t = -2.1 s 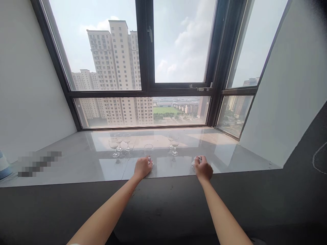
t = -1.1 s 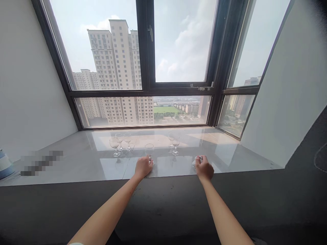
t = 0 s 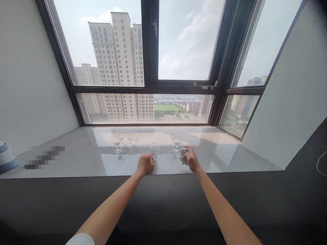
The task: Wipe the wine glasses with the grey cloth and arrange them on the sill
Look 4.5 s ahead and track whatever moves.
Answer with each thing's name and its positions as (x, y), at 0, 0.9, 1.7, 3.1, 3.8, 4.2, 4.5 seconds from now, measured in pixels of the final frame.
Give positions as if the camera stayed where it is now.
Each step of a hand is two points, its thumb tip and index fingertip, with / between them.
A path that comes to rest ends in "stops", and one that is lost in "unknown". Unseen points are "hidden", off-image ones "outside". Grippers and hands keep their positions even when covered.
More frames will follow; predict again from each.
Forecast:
grey cloth: (185, 152) (152, 140) (151, 141) (154, 145) (152, 147) (151, 150) (149, 151)
right hand: (183, 151)/(181, 146) (155, 144)/(160, 130) (153, 143)/(155, 132) (154, 147)/(155, 138) (147, 149)/(152, 135) (144, 151)/(151, 137) (143, 152)/(147, 140)

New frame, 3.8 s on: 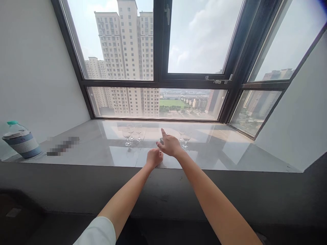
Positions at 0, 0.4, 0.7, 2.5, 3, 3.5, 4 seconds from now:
grey cloth: (162, 142) (161, 145) (159, 145) (157, 152) (179, 152) (196, 154) (201, 156)
clear wine glass: (161, 150) (161, 152) (160, 153) (154, 152) (152, 145) (152, 144) (163, 147)
left hand: (159, 153)/(160, 155) (160, 154)/(160, 154) (160, 153)/(160, 150) (152, 144)/(155, 151) (156, 146)/(157, 153) (158, 146)/(157, 153) (167, 150)/(162, 155)
right hand: (157, 143)/(162, 129) (155, 145)/(161, 131) (154, 146)/(157, 134) (163, 151)/(161, 145) (183, 155)/(181, 146) (202, 153)/(203, 146) (207, 156)/(205, 146)

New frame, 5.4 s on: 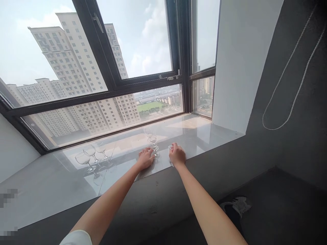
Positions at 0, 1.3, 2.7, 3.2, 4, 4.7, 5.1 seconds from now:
clear wine glass: (85, 162) (85, 162) (85, 162) (85, 162) (84, 166) (98, 171) (112, 166)
left hand: (154, 155)/(155, 152) (155, 151)/(155, 150) (90, 171)/(91, 173) (95, 172)/(92, 168) (97, 170)/(95, 168) (111, 174)/(112, 175) (124, 172)/(125, 172)

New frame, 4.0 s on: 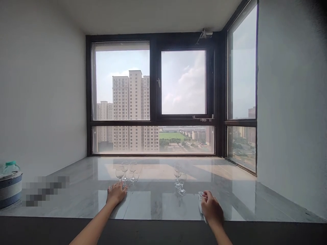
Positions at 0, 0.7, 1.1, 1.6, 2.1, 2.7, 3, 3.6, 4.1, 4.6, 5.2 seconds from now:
grey cloth: (202, 202) (202, 204) (204, 204) (205, 201) (199, 201) (183, 201) (152, 176) (145, 182) (145, 180) (145, 179) (144, 182)
clear wine glass: (120, 178) (132, 188) (146, 188) (147, 188) (150, 188) (150, 187) (148, 190) stops
left hand: (126, 186)/(124, 183) (138, 196)/(138, 198) (151, 201)/(151, 201) (153, 203)/(152, 201) (156, 206)/(155, 201) (156, 206)/(155, 202) (156, 208)/(155, 203) (156, 209)/(156, 201) (156, 209)/(156, 202) (157, 210)/(156, 202) (158, 210)/(158, 198)
right hand: (206, 198)/(203, 194) (207, 198)/(204, 194) (207, 198)/(205, 194) (208, 198)/(209, 190) (198, 203)/(199, 192) (184, 199)/(183, 188) (159, 179)/(157, 169) (139, 185)/(148, 165) (141, 178)/(147, 170) (141, 178)/(146, 177) (139, 178)/(145, 171)

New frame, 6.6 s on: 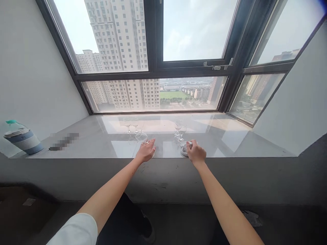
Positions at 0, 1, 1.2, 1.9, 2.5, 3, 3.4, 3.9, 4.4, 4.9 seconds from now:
grey cloth: (185, 149) (205, 144) stops
clear wine glass: (143, 139) (160, 126) (163, 124) (166, 126) stops
left hand: (155, 147)/(155, 139) (168, 135)/(166, 132) (171, 130)/(168, 128) (172, 134)/(169, 132) (175, 136)/(177, 134) (176, 136)/(178, 135) (162, 131)/(164, 131) (125, 133)/(124, 134) (136, 130)/(133, 130) (139, 129)/(137, 131)
right hand: (188, 143)/(190, 143) (209, 142)/(212, 140) stops

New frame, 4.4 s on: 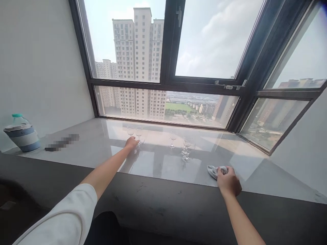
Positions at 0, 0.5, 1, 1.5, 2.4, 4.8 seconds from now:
grey cloth: (216, 171) (216, 171) (216, 171) (215, 172) (217, 172) (202, 169)
clear wine glass: (138, 137) (140, 136) (143, 141) (149, 149) (151, 154) (151, 153)
left hand: (139, 140)/(136, 139) (142, 139)/(139, 141) (144, 146)/(141, 148) (152, 157)/(151, 159) (154, 159)/(152, 159) unknown
right hand: (220, 167)/(225, 168) (221, 167)/(226, 168) (221, 167)/(225, 168) (221, 168)/(225, 168) (212, 169)/(226, 165) unknown

